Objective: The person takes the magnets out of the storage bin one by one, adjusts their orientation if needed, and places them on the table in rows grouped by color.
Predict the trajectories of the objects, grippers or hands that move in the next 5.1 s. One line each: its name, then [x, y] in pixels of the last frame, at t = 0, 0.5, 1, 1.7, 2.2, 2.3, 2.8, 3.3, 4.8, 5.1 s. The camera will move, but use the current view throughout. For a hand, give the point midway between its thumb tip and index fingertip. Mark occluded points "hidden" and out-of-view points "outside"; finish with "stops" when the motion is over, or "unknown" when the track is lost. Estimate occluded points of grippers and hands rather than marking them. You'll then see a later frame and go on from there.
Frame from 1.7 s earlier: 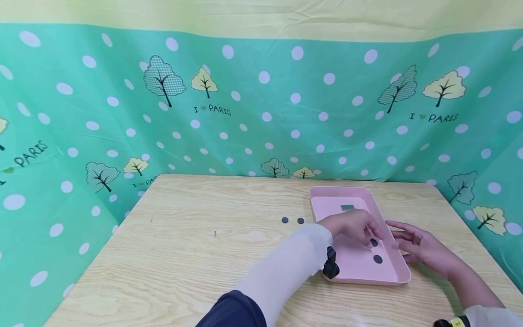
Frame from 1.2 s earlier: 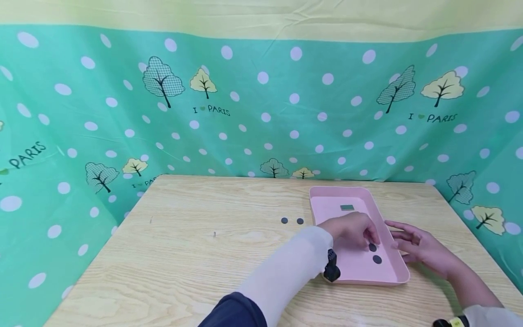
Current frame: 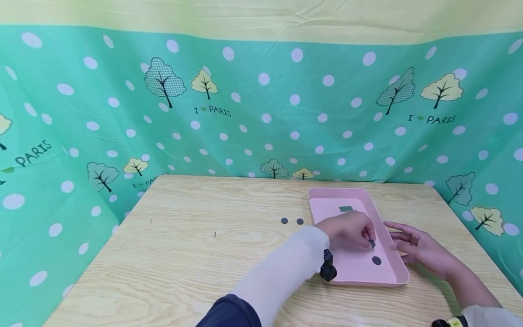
dark round magnet: [372, 243] [370, 242] [366, 241] [354, 234] [339, 232] [336, 231] [322, 232] [305, 230] [268, 218] [268, 220]
left hand: [370, 247] [369, 245] [366, 243] [353, 237] [339, 234] [336, 234] [321, 235] [304, 232] [265, 221] [266, 222]

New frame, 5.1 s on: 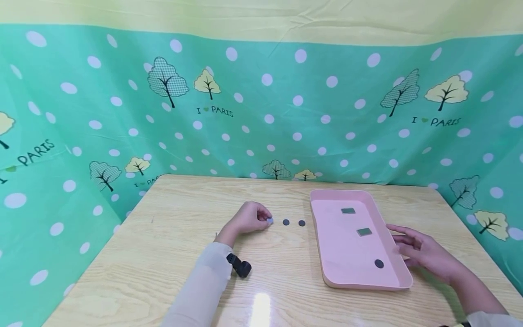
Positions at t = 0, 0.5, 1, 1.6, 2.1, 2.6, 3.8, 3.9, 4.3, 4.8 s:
left hand: [268, 223] [266, 224] [272, 218] [286, 217] [298, 219] [315, 223] [349, 232] [353, 235] [366, 242] [373, 248]

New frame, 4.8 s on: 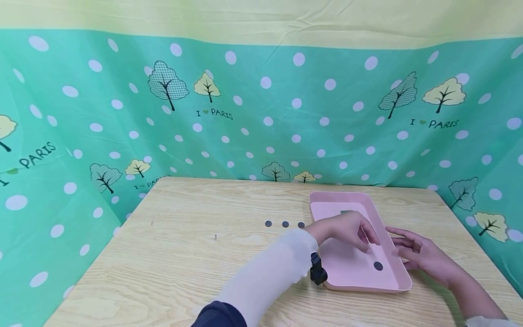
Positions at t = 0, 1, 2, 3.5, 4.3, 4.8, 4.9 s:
dark round magnet: [378, 266] [378, 266] [378, 267] [376, 249] [360, 238] [348, 236] [345, 235]
left hand: [372, 249] [380, 262] [378, 271] [374, 252] [360, 241] [346, 239] [343, 238]

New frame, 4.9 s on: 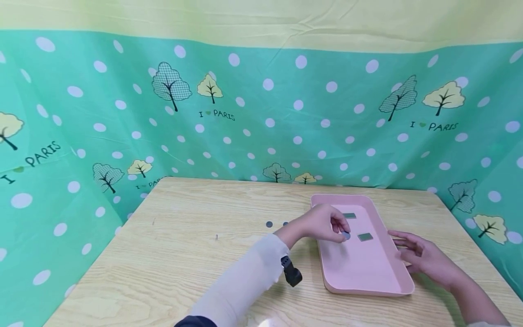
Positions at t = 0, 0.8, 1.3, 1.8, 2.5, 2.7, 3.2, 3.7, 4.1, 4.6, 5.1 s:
dark round magnet: [346, 235] [328, 235] [318, 234] [309, 235] [292, 230] [287, 229] [275, 225] [262, 221] [254, 221] [251, 223] [249, 223]
left hand: [344, 238] [326, 237] [315, 237] [308, 238] [292, 233] [286, 231] [273, 228] [260, 223] [252, 224] [248, 226] [247, 225]

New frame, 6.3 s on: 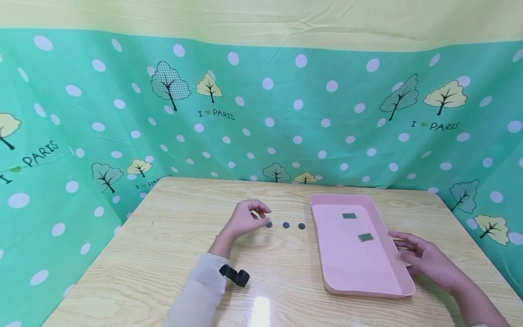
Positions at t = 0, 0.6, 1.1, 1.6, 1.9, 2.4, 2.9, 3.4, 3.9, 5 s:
green rectangular magnet: [365, 237] [365, 237] [365, 237] [365, 237] [365, 237] [365, 237] [365, 237] [365, 237] [366, 237] [368, 248]
left hand: [267, 217] [285, 215] [303, 217] [326, 217] [337, 218] [353, 216] [361, 224] [366, 225] [366, 240] [364, 249]

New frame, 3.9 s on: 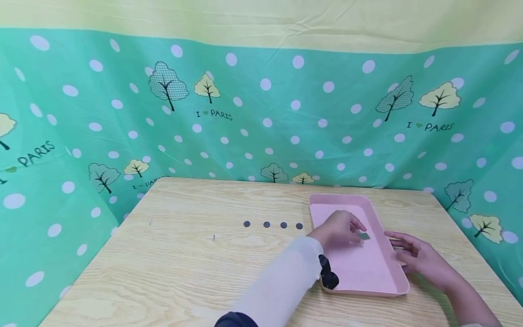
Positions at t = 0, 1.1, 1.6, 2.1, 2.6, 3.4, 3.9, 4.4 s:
green rectangular magnet: [363, 236] [365, 247] [365, 247] [366, 245] [372, 242] [357, 234] [336, 230] [319, 231]
left hand: [363, 239] [361, 248] [361, 249] [367, 247] [368, 244] [352, 237] [331, 231] [314, 232]

